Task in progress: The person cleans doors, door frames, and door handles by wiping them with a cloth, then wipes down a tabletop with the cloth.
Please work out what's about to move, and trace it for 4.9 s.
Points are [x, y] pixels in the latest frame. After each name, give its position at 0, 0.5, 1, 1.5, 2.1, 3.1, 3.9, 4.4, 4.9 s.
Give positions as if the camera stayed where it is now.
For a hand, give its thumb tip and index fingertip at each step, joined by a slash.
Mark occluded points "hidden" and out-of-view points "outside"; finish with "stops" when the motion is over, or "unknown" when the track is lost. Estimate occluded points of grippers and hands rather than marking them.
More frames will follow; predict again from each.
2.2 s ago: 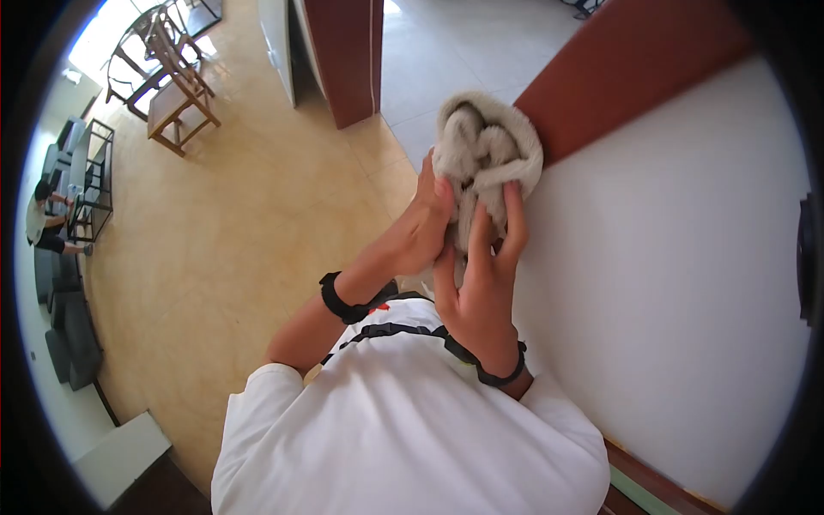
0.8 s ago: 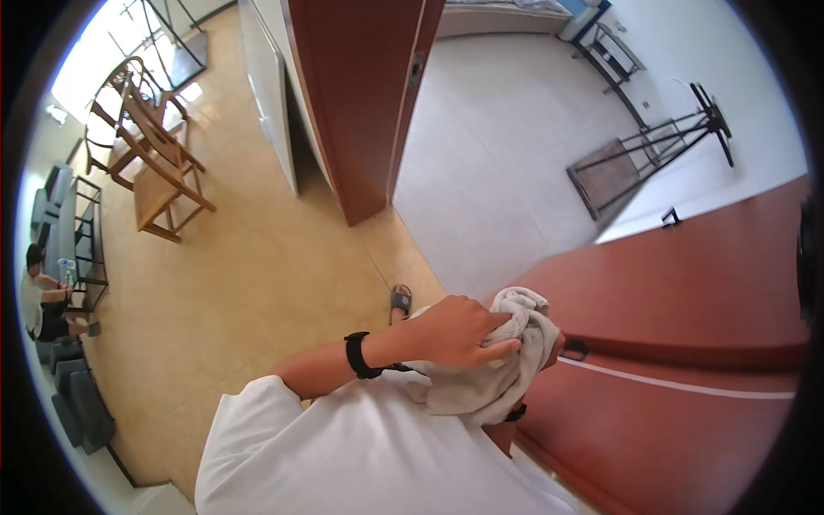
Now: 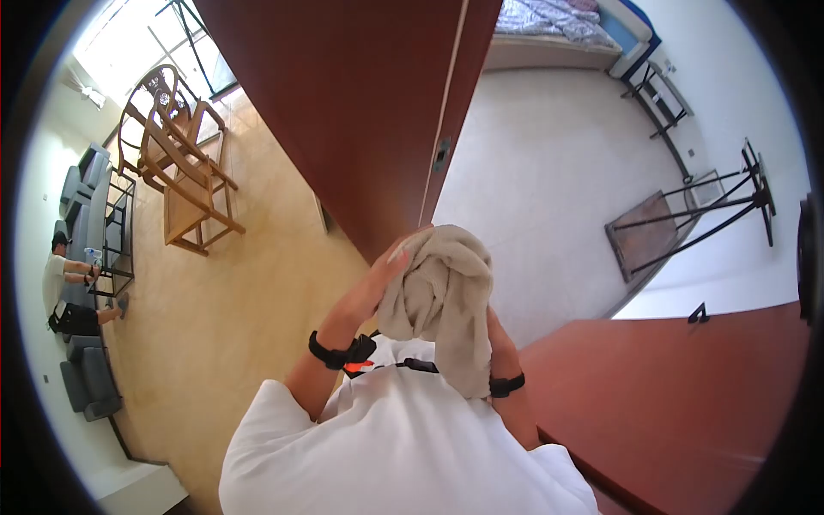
beige cleaning cloth: [444, 294] [359, 73] [401, 205] [410, 165] [419, 156] [433, 161] [431, 121] [445, 60] [412, 151]
left hand: [405, 247]/[429, 231] [339, 136]/[334, 87] [405, 218]/[400, 207] [422, 191]/[398, 167] [426, 176]/[400, 153] [420, 173]/[407, 155] [437, 141]/[411, 108] [476, 101]/[448, 61] [437, 176]/[399, 155]
right hand: [478, 294]/[463, 276] [412, 71]/[414, 44] [418, 191]/[411, 182] [434, 159]/[416, 143] [450, 180]/[438, 140] [471, 166]/[455, 153] [456, 125]/[447, 111] [463, 59]/[459, 30] [447, 137]/[436, 127]

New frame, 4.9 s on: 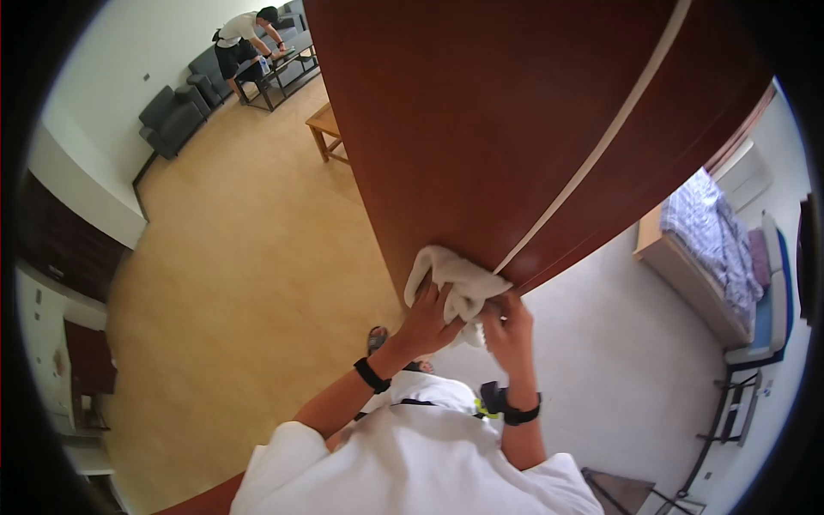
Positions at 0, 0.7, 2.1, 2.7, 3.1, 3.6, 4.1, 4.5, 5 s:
beige cleaning cloth: [457, 281] [422, 203] [448, 110] [435, 160] [467, 182] [350, 444] outside outside outside
left hand: [460, 317]/[448, 272] [413, 220]/[389, 163] [357, 112]/[326, 57] [380, 123]/[346, 70] [437, 168]/[415, 129] [355, 467]/[320, 450] unknown
right hand: [488, 302]/[493, 285] [420, 328]/[420, 306] [532, 264]/[582, 230] [486, 282]/[510, 244] [445, 257]/[468, 217] [379, 453]/[349, 397] outside outside outside

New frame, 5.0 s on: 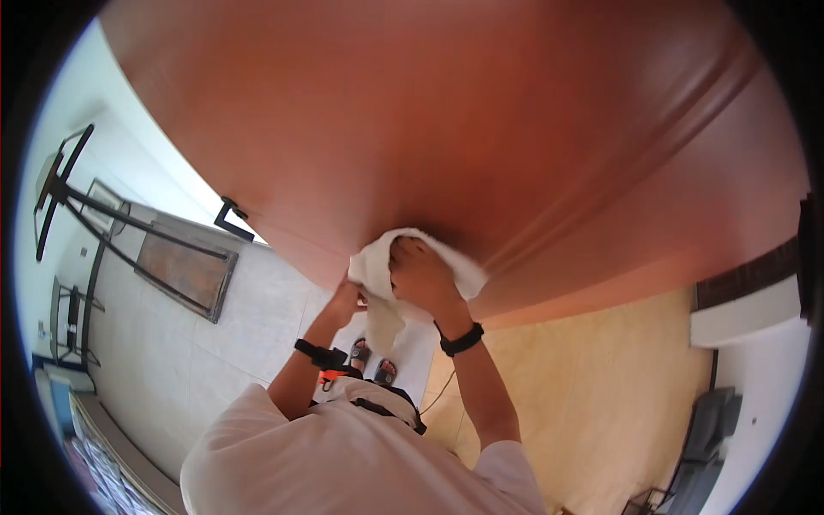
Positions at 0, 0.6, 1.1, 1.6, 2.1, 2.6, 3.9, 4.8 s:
beige cleaning cloth: [386, 270] [413, 192] [324, 138] [254, 86] [225, 143] [296, 209] [154, 84] [200, 112]
left hand: [366, 276]/[367, 272] [357, 231]/[372, 207] [244, 196]/[246, 167] [205, 196]/[202, 172] [157, 155]/[160, 134] [265, 222]/[272, 196] unknown
right hand: [387, 273]/[385, 256] [487, 216]/[508, 196] [416, 134]/[450, 105] [183, 113]/[185, 80] [233, 172]/[245, 132] [388, 229]/[433, 219] [269, 68]/[291, 34] [303, 160]/[326, 120]

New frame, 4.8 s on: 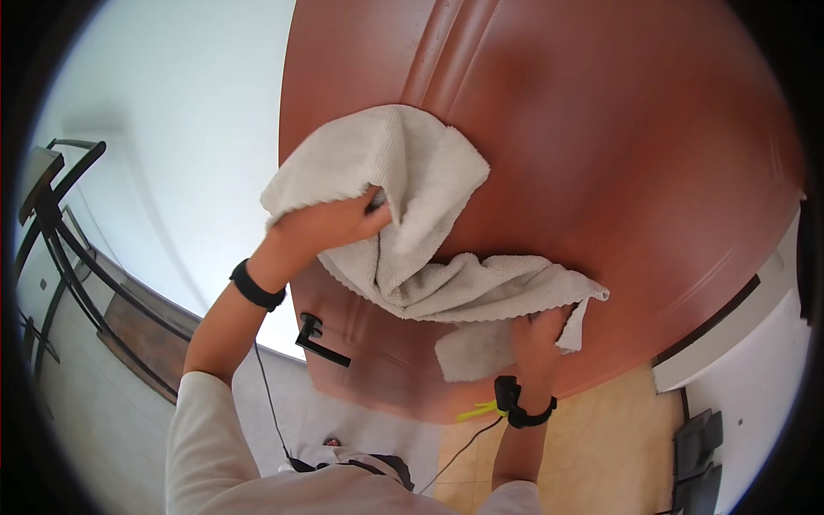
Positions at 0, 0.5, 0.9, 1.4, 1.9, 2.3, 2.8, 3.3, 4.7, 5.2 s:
beige cleaning cloth: [412, 238] [411, 263] [476, 232] [376, 304] [444, 340] [401, 354] [420, 352] [417, 385] [456, 376] [397, 359]
left hand: [383, 197]/[380, 164] [383, 259]/[392, 223] [379, 339]/[361, 298] [349, 357]/[347, 329] [369, 327]/[369, 322] [341, 341]/[341, 332] [357, 366]/[347, 352] [364, 354]/[353, 348] [393, 360]/[391, 342] [292, 348]/[291, 332]
right hand: [519, 307]/[537, 282] [497, 299]/[526, 281] [532, 148]/[545, 112] [380, 312]/[375, 286] [556, 286]/[578, 277] [472, 335]/[483, 324] [453, 344]/[451, 335] [492, 378]/[501, 376] [495, 374]/[500, 365] [436, 331]/[448, 320]

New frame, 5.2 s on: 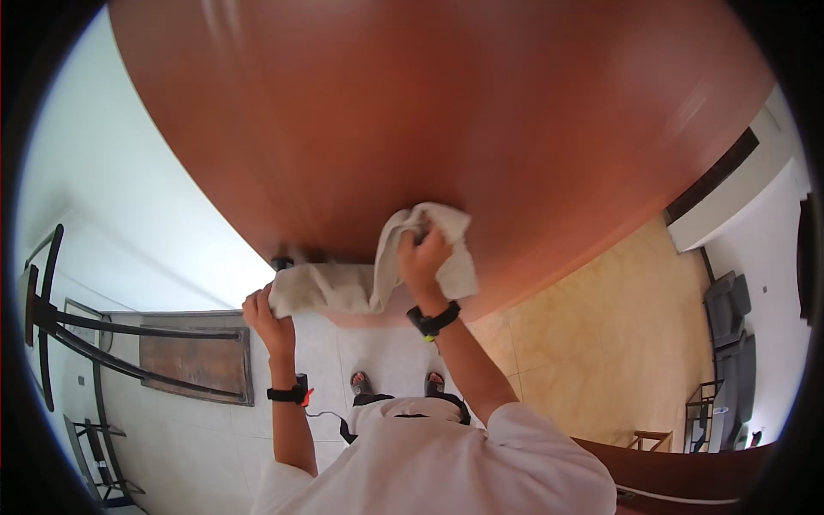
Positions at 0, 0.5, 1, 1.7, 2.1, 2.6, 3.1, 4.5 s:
beige cleaning cloth: [380, 273] [309, 288] [335, 289] [318, 397] [263, 485] outside [346, 499] outside
red-brown wooden door with black handle: [451, 135] [439, 164] [445, 191] [475, 174] [557, 224] [634, 254] [609, 315] [629, 405]
left hand: [278, 300]/[270, 285] [268, 317]/[260, 288] [288, 312]/[276, 285] [300, 425]/[291, 400] [239, 452]/[213, 421] [312, 467]/[325, 445] [327, 485]/[329, 465] outside/[361, 508]
right hand: [411, 229]/[419, 213] [284, 279]/[294, 272] [289, 274]/[306, 279] [328, 360]/[328, 344] [260, 491]/[293, 496] outside [341, 489]/[358, 500] outside

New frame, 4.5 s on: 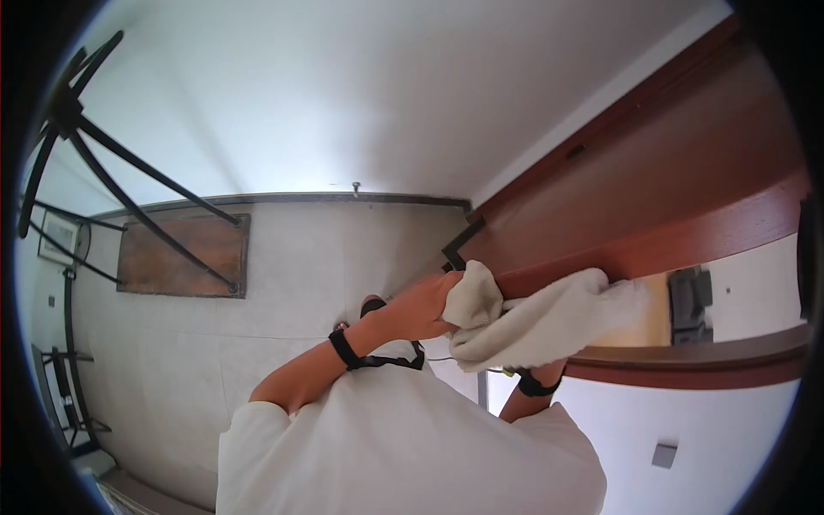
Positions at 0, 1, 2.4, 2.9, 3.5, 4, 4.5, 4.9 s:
beige cleaning cloth: [521, 319] [508, 319] [519, 292] [459, 297] [447, 312] [453, 296] [473, 292] [459, 303]
red-brown wooden door with black handle: [650, 200] [661, 237] [641, 210] [618, 204] [555, 211] [509, 181] [408, 146] [376, 158]
left hand: [457, 321]/[472, 279] [469, 312]/[489, 279] [481, 267]/[493, 230] [440, 285]/[454, 248] [423, 267]/[429, 256] [402, 277]/[402, 273] [425, 285]/[425, 265] [466, 311]/[466, 281]
right hand: [569, 300]/[610, 299] [516, 317]/[555, 298] [556, 279]/[596, 272] [484, 290]/[504, 276] [483, 305]/[486, 292] [512, 271]/[517, 261] [500, 256]/[507, 247] [465, 278]/[464, 265]

